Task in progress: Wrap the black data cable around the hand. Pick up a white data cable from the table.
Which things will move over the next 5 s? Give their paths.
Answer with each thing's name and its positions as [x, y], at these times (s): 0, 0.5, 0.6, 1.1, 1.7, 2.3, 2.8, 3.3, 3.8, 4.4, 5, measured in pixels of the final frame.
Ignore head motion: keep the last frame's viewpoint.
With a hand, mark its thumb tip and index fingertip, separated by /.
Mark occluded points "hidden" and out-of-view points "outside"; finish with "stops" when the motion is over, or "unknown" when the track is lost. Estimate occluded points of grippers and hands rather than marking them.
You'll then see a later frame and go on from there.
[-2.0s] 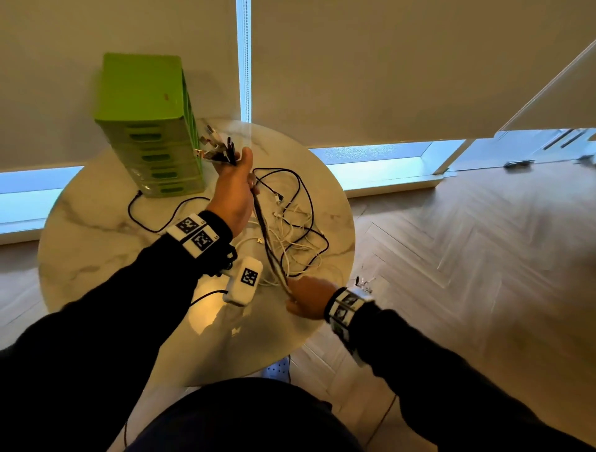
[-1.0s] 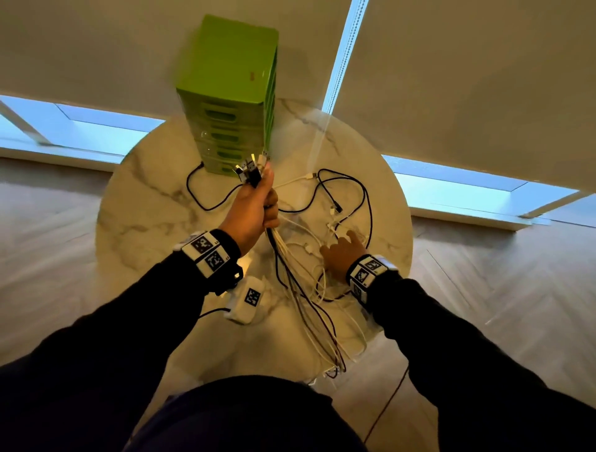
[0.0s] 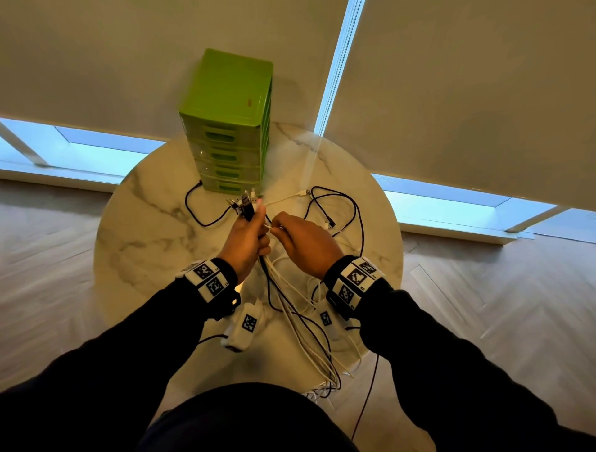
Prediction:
bundle of black and white cables: [265, 267] [236, 234] [232, 229] [253, 268] [253, 259] [249, 267] [236, 250] [252, 253] [312, 280] [365, 328] [362, 322]
white data cable: [285, 259] [287, 263] [289, 262] [263, 269] [264, 257] [280, 257] [263, 245] [279, 271] [336, 319] [427, 343] [439, 373]
left hand: [263, 202]/[261, 219] [195, 152]/[211, 152] [195, 145]/[212, 155] [254, 197]/[262, 217] [231, 189]/[238, 206] [257, 193]/[265, 217] [207, 171]/[217, 184] [250, 172]/[255, 192] [336, 206]/[338, 226] [408, 264]/[410, 286] [391, 254]/[393, 274]
right hand: [272, 228]/[277, 231] [306, 278]/[311, 287] [316, 272]/[324, 284] [262, 232]/[270, 239] [272, 262]/[277, 275] [283, 219]/[288, 233] [287, 254]/[295, 268] [322, 224]/[315, 232] [355, 303]/[348, 296] [414, 323]/[410, 344] [392, 348]/[409, 304]

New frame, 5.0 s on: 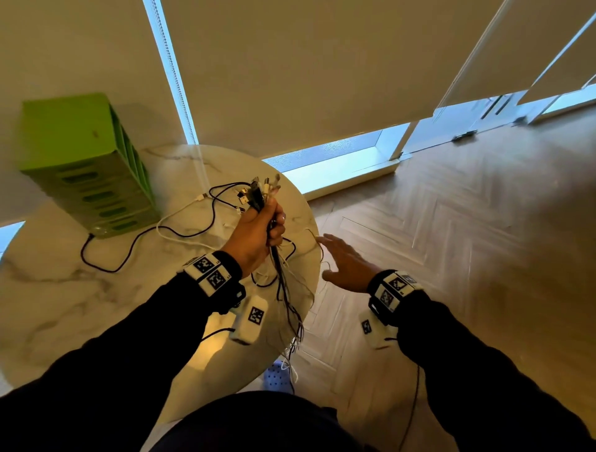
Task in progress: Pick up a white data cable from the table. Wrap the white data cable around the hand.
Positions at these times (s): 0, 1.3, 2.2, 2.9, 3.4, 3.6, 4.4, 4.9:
bundle of black and white cables: [277, 261] [292, 266] [258, 259] [286, 267] [321, 274] [316, 270] [362, 218] [409, 221]
white data cable: [319, 250] [346, 215] [285, 203] [331, 265] [333, 266] [351, 240] hidden hidden
left hand: [272, 198]/[279, 212] [302, 207]/[307, 228] [250, 202]/[255, 215] [280, 208]/[288, 215] [341, 224]/[350, 226] [328, 214]/[340, 220] [379, 186]/[380, 186] [401, 270]/[401, 236]
right hand: [320, 274]/[318, 236] [352, 216]/[355, 225] [312, 194]/[304, 195] [355, 265]/[354, 267] [320, 291]/[316, 264] [356, 252]/[347, 258] [343, 230]/[357, 233] [395, 206]/[400, 220]

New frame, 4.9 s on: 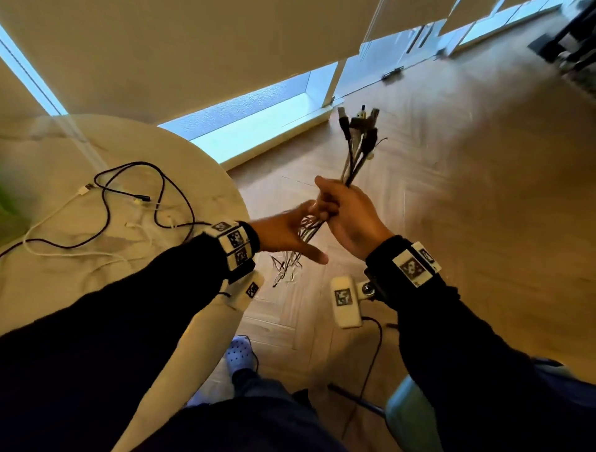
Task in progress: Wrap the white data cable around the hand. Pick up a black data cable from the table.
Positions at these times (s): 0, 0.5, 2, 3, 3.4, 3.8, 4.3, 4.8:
bundle of black and white cables: [333, 199] [356, 197] [103, 257] [10, 309] [18, 320] [24, 330] [27, 361] [10, 333]
white data cable: [47, 253] [47, 253] [47, 253] [24, 239] outside [15, 290] [16, 306] [54, 327]
left hand: [332, 254]/[330, 210] [348, 254]/[336, 263] outside/[12, 191] outside outside outside/[4, 273] outside/[19, 295] outside
right hand: [316, 182]/[323, 199] [361, 145]/[376, 170] [193, 335]/[202, 310] [22, 259]/[42, 253] outside outside outside outside

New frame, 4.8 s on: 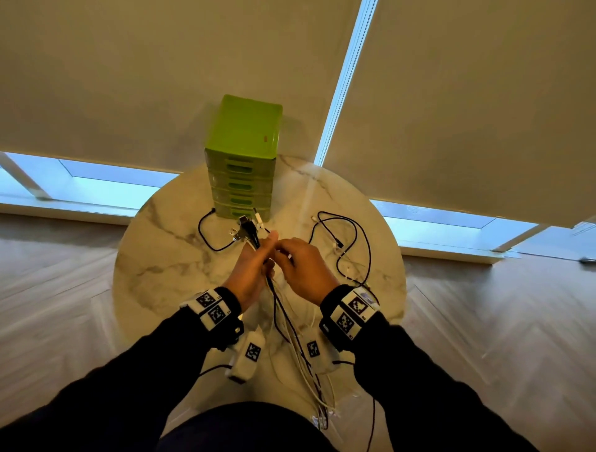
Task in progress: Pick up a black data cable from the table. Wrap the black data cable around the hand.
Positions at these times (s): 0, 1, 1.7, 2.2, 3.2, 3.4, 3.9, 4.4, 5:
bundle of black and white cables: [272, 287] [249, 277] [228, 261] [246, 288] [225, 281] [253, 277] [344, 277] [363, 315] [372, 326]
white data cable: [287, 300] [287, 281] [284, 277] [261, 233] [279, 263] [305, 298] [387, 333] [452, 347] [452, 387]
left hand: [276, 231]/[276, 246] [256, 207]/[258, 230] [201, 181]/[210, 196] [253, 219]/[259, 243] [228, 206]/[230, 220] [260, 211]/[267, 222] [361, 218]/[367, 223] [393, 265]/[397, 272] [392, 278]/[399, 289]
right hand: [275, 251]/[269, 252] [301, 238]/[307, 257] [296, 290]/[301, 306] [261, 237]/[256, 250] [288, 229]/[287, 234] [307, 231]/[300, 234] [384, 339]/[385, 331] [457, 363]/[463, 375] [457, 410]/[465, 392]

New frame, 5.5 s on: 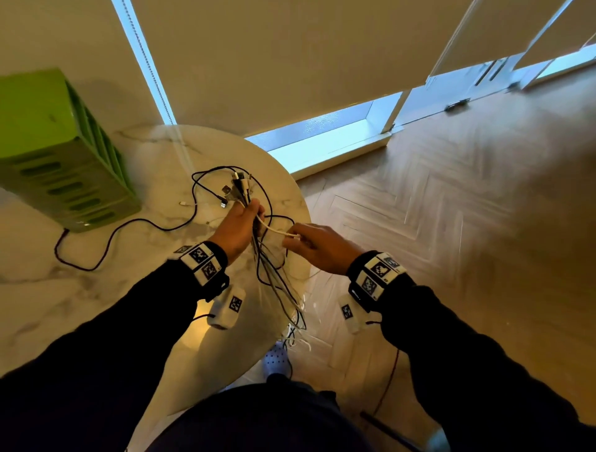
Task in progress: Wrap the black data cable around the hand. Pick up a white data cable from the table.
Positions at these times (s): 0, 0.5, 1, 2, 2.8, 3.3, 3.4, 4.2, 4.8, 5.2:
bundle of black and white cables: [259, 248] [258, 241] [270, 239] [217, 223] [125, 244] [159, 259] [161, 259] [184, 259] [185, 266] [176, 270]
white data cable: [289, 235] [322, 258] hidden hidden hidden hidden hidden hidden hidden hidden
thin white data cable: [193, 208] [193, 208] [193, 208] [193, 208] [193, 208] [193, 208] [190, 213] [194, 219] [147, 184] [143, 204]
black data cable: [199, 182] [199, 182] [199, 182] [199, 182] [199, 182] [199, 182] [199, 182] [199, 182] [110, 149] [84, 184]
left hand: [255, 199]/[263, 214] [250, 184]/[256, 203] [267, 192]/[276, 209] [185, 149]/[185, 170] [51, 191]/[56, 211] [114, 207]/[120, 220] [120, 207]/[125, 221] [160, 211]/[161, 223] [173, 232]/[163, 233] [135, 214]/[168, 234]
right hand: [285, 240]/[290, 244] [339, 282]/[338, 265] [253, 270]/[271, 276] [244, 288]/[255, 279] [157, 261]/[170, 248] [212, 241]/[222, 237] [219, 254]/[221, 252] [236, 246]/[244, 240] [180, 160]/[183, 166] [153, 228]/[156, 233]

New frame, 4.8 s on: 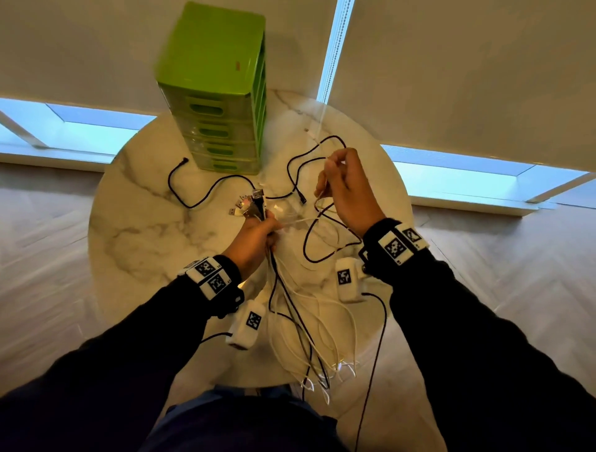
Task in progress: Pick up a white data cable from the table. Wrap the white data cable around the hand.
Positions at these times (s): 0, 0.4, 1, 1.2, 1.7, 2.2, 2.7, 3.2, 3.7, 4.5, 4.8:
bundle of black and white cables: [275, 265] [269, 272] [236, 249] [199, 238] [243, 269] [230, 257] [179, 244] [242, 280] [234, 276] [211, 266] [180, 262]
thin white data cable: [312, 216] [327, 243] [278, 246] [275, 246] [262, 215] [264, 248] [261, 236] [265, 228] [273, 234] [270, 229] [269, 227]
black data cable: [303, 166] [263, 206] stops
left hand: [281, 224]/[273, 223] [263, 199]/[280, 234] [203, 168]/[223, 198] [143, 140]/[165, 168] [248, 183]/[256, 212] [211, 179]/[221, 199] [134, 140]/[142, 169] [260, 198]/[269, 230] [255, 196]/[254, 201] [216, 190]/[220, 194] [167, 185]/[172, 195]
right hand: [329, 163]/[329, 170] [270, 220]/[270, 225] [292, 262]/[300, 273] [319, 265]/[326, 275] [266, 219]/[268, 234] [277, 249]/[285, 264] [311, 242]/[321, 259] [273, 220]/[282, 241] [291, 246]/[289, 248] [301, 229]/[295, 232] [348, 227]/[343, 227]

